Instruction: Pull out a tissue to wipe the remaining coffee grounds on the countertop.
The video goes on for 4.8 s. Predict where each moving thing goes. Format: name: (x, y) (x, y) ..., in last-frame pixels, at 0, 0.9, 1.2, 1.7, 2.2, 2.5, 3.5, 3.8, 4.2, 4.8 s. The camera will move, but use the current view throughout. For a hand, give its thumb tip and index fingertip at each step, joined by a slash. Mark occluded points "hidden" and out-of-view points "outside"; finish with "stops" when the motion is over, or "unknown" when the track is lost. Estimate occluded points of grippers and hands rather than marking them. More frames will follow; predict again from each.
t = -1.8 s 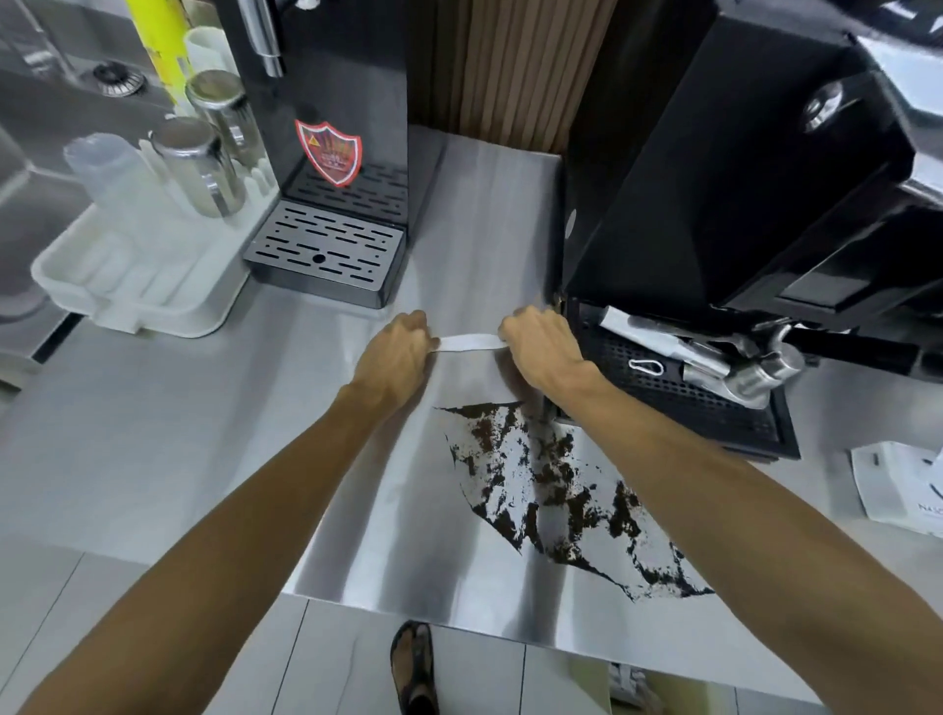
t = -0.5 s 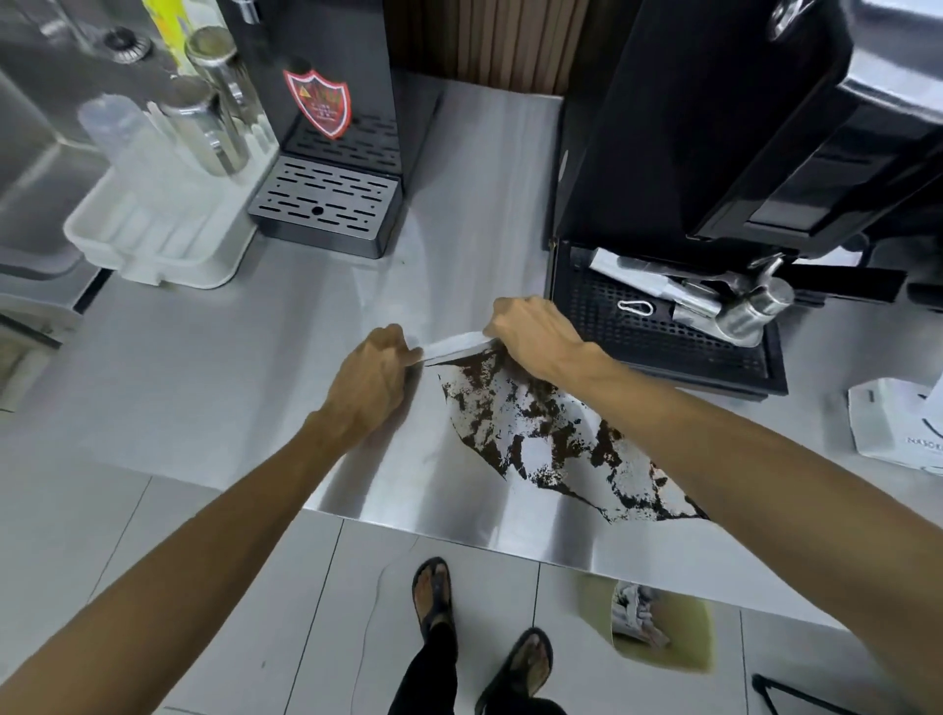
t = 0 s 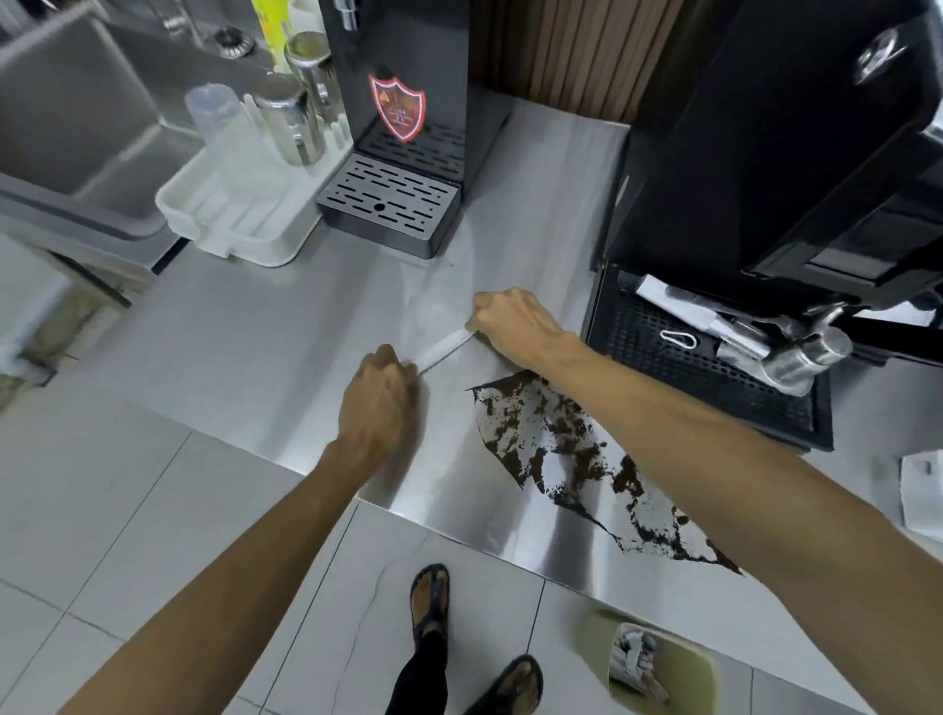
white paper tissue: (442, 349) (512, 394) (502, 366) (517, 414) (526, 428) (499, 412) (551, 442) (564, 445) (583, 456) (585, 454)
brown coffee grounds: (582, 469) (582, 469) (582, 469) (582, 469) (582, 469) (582, 469) (650, 510) (659, 517) (670, 523) (670, 525)
left hand: (404, 371)/(396, 380) (475, 412)/(473, 417) (465, 381)/(461, 376) (474, 427)/(477, 426) (487, 443)/(488, 442) (468, 438)/(469, 421) (530, 490)/(534, 487) (557, 502)/(550, 479) (570, 498)/(564, 484) (579, 493)/(568, 466)
right hand: (505, 336)/(488, 340) (556, 385)/(545, 379) (545, 338)/(541, 338) (573, 398)/(552, 393) (573, 409)/(559, 401) (538, 391)/(535, 389) (603, 411)/(579, 412) (620, 428)/(595, 422) (639, 436)/(608, 428) (626, 435)/(613, 436)

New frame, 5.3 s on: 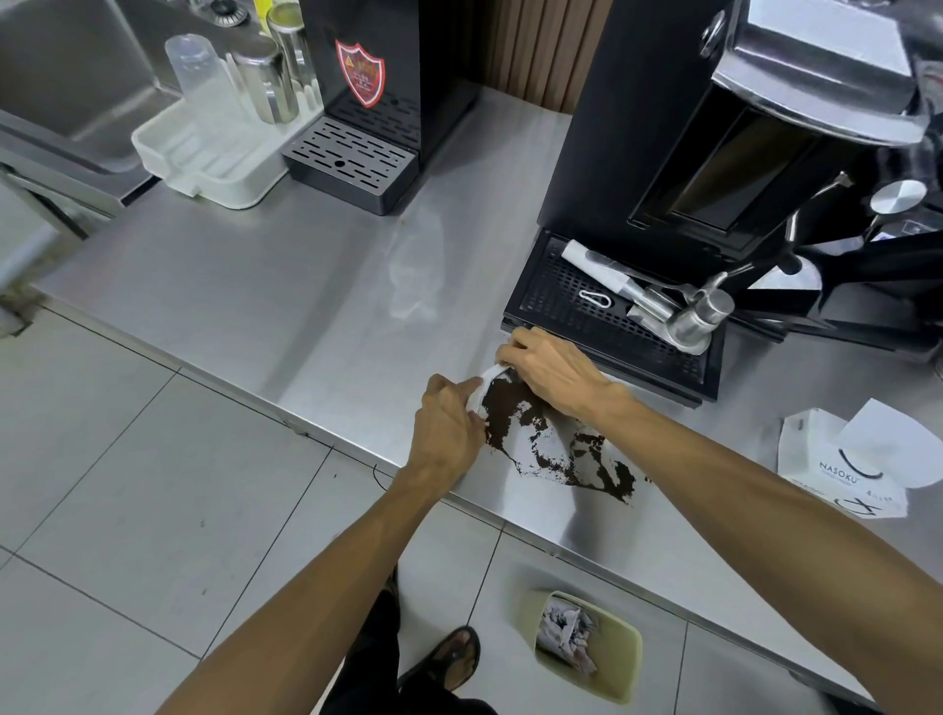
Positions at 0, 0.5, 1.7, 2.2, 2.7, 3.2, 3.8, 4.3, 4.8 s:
white paper tissue: (486, 380) (499, 390) (514, 398) (507, 401) (511, 404) (512, 403) (520, 399) (543, 402) (624, 448)
brown coffee grounds: (551, 438) (562, 451) (560, 462) stops
left hand: (472, 406)/(474, 373) (495, 416)/(490, 401) (507, 419)/(495, 393) (504, 414)/(495, 383) (518, 414)/(502, 395) (517, 408)/(502, 390) (521, 404)/(514, 388) (544, 412)/(540, 391) (620, 457)/(623, 436)
right hand: (522, 360)/(509, 358) (531, 381)/(518, 383) (512, 427)/(502, 375) (514, 415)/(504, 384) (519, 417)/(510, 393) (519, 420)/(515, 382) (521, 418)/(522, 371) (544, 423)/(558, 381) (619, 465)/(652, 428)

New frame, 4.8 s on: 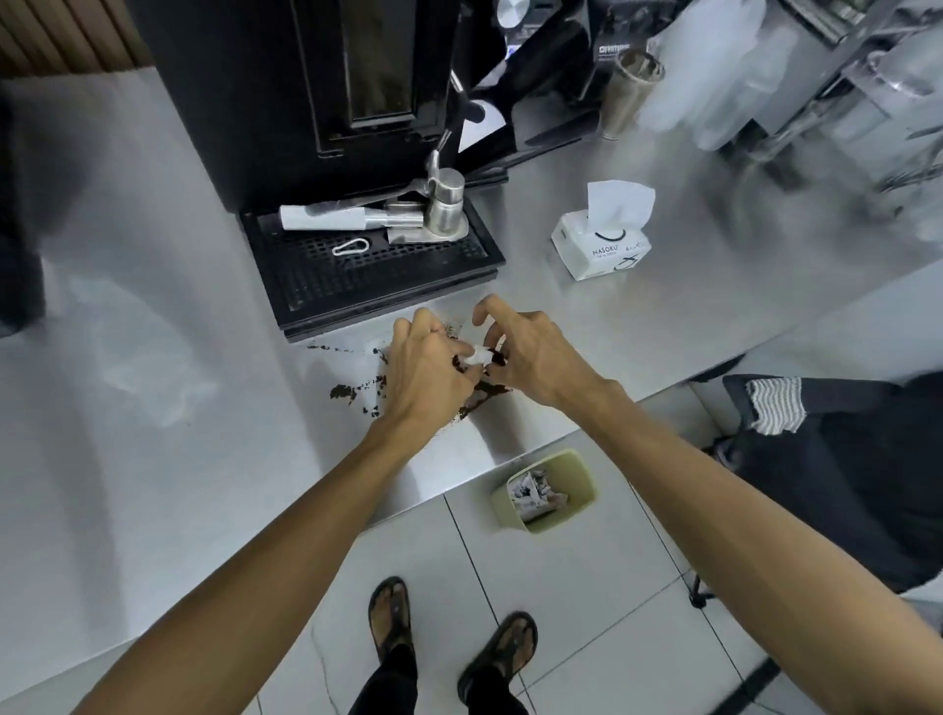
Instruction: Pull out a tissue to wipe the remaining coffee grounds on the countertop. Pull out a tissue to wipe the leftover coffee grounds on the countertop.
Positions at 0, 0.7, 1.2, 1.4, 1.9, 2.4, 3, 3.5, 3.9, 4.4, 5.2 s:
white paper tissue: (479, 357) (668, 414) (686, 453) (653, 463) (554, 490) (543, 500) (552, 507) hidden hidden hidden hidden
white paper tissue: (619, 205) (619, 205) (619, 205) (619, 205) (619, 205) (619, 205) (619, 205) (619, 205) (619, 205) (615, 202) (687, 111)
left hand: (480, 363)/(468, 345) (662, 416)/(645, 393) (680, 458)/(667, 437) (649, 466)/(639, 445) (552, 491)/(549, 482) (530, 486)/(533, 484) (557, 474)/(555, 474) (731, 425)/(721, 434) (783, 306)/(772, 317) (633, 249)/(582, 212) (664, 247)/(597, 177)
right hand: (484, 370)/(483, 323) (662, 426)/(674, 380) (688, 461)/(691, 428) (657, 469)/(658, 441) (551, 493)/(555, 476) (545, 502)/(547, 488) (576, 479)/(574, 481) (738, 431)/(732, 433) (809, 315)/(807, 313) (638, 208)/(646, 186) (722, 94)/(756, 34)

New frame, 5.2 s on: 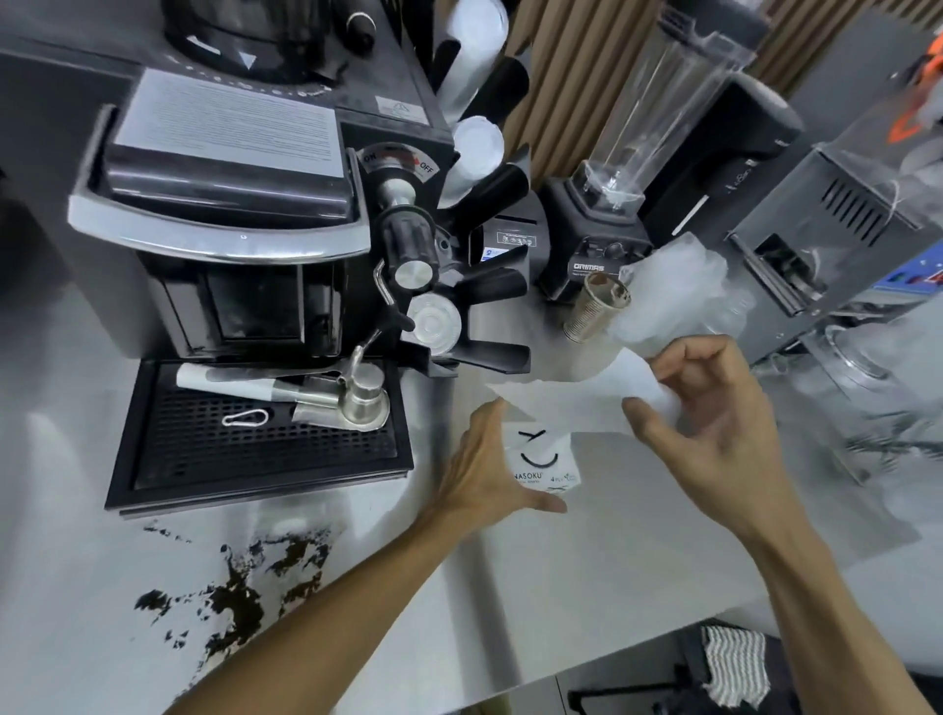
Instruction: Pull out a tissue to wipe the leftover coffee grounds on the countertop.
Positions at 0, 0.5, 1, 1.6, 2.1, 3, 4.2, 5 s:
white paper tissue: (597, 398) (529, 481) (262, 574) outside (101, 681) (189, 655) (107, 602) (198, 587)
brown coffee grounds: (236, 593) (236, 593) (236, 593) (236, 593) (236, 593) (236, 593) (236, 593) (285, 605)
left hand: (574, 515)/(523, 410) (462, 507)/(476, 492) (196, 601)/(194, 580) outside (39, 660)/(62, 657) (124, 631)/(151, 622) (60, 569)/(107, 547) (165, 577)/(217, 547)
right hand: (624, 405)/(653, 367) (626, 499)/(634, 500) (309, 628)/(316, 587) outside outside outside/(207, 707) (75, 710)/(71, 689) (147, 694)/(154, 673)

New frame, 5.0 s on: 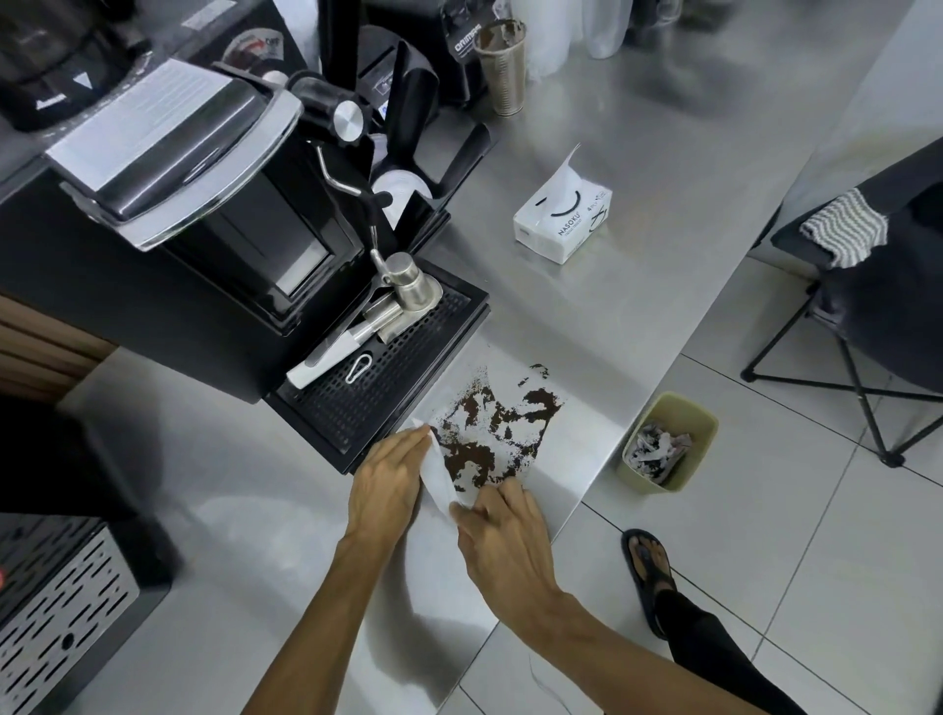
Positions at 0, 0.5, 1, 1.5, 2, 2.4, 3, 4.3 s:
white paper tissue: (438, 475) (415, 513) (420, 549) (477, 519) (492, 472) (522, 493) (540, 447) (535, 404)
left hand: (414, 485)/(423, 446) (385, 514)/(394, 484) (383, 548)/(391, 528) (431, 529)/(429, 516) (459, 500)/(450, 480) (494, 537)/(485, 514) (524, 509)/(510, 482) (584, 502)/(549, 451)
right hand: (469, 527)/(461, 517) (461, 565)/(449, 553) (482, 593)/(455, 577) (530, 526)/(512, 517) (551, 460)/(529, 456) (572, 472)/(555, 473) (575, 427)/(576, 427) (530, 375)/(518, 380)

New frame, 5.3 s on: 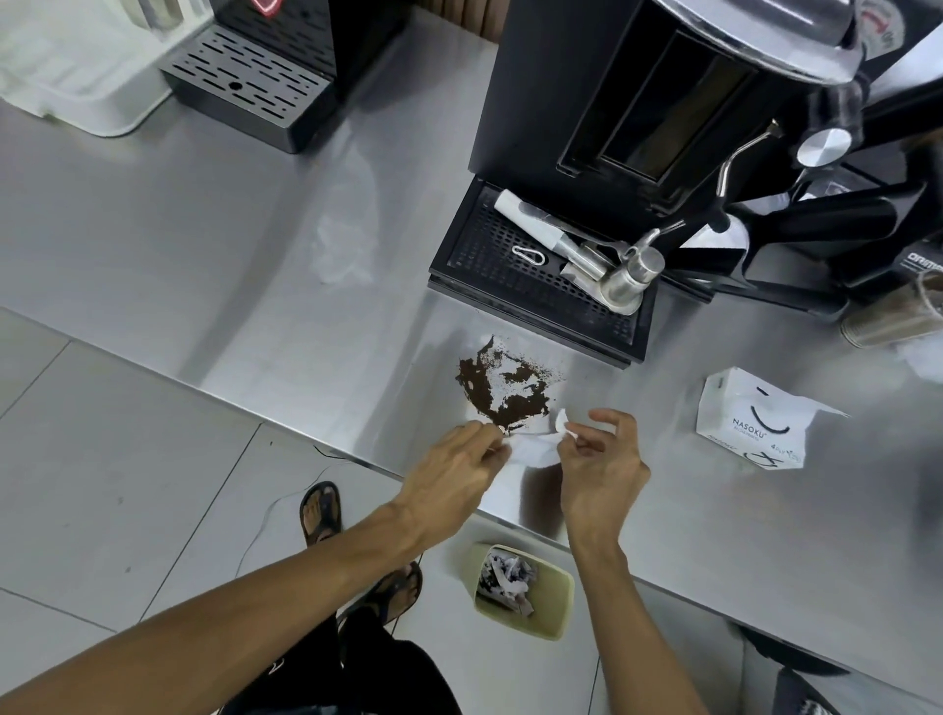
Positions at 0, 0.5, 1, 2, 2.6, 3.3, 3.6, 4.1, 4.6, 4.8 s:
white paper tissue: (536, 447) (523, 426) (524, 402) (525, 382) (525, 389) (523, 387) (525, 392) (542, 415) (559, 432) (578, 439)
brown coffee grounds: (504, 388) (503, 382) (502, 370) (496, 353) hidden hidden hidden hidden (484, 365) (484, 365)
left hand: (473, 477)/(494, 449) (443, 468)/(477, 441) (504, 415)/(486, 414) (505, 404)/(519, 397) (512, 393)/(525, 371) (517, 395)/(526, 350) (518, 399)/(524, 355) (532, 420)/(547, 379) (555, 439)/(574, 404) (571, 445)/(591, 410)
right hand: (566, 438)/(592, 416) (562, 424)/(580, 392) (556, 401)/(570, 365) (540, 379)/(535, 353) (525, 404)/(533, 361) (519, 403)/(534, 365) (521, 406)/(537, 368) (538, 425)/(561, 391) (566, 446)/(596, 419) (581, 449)/(615, 427)

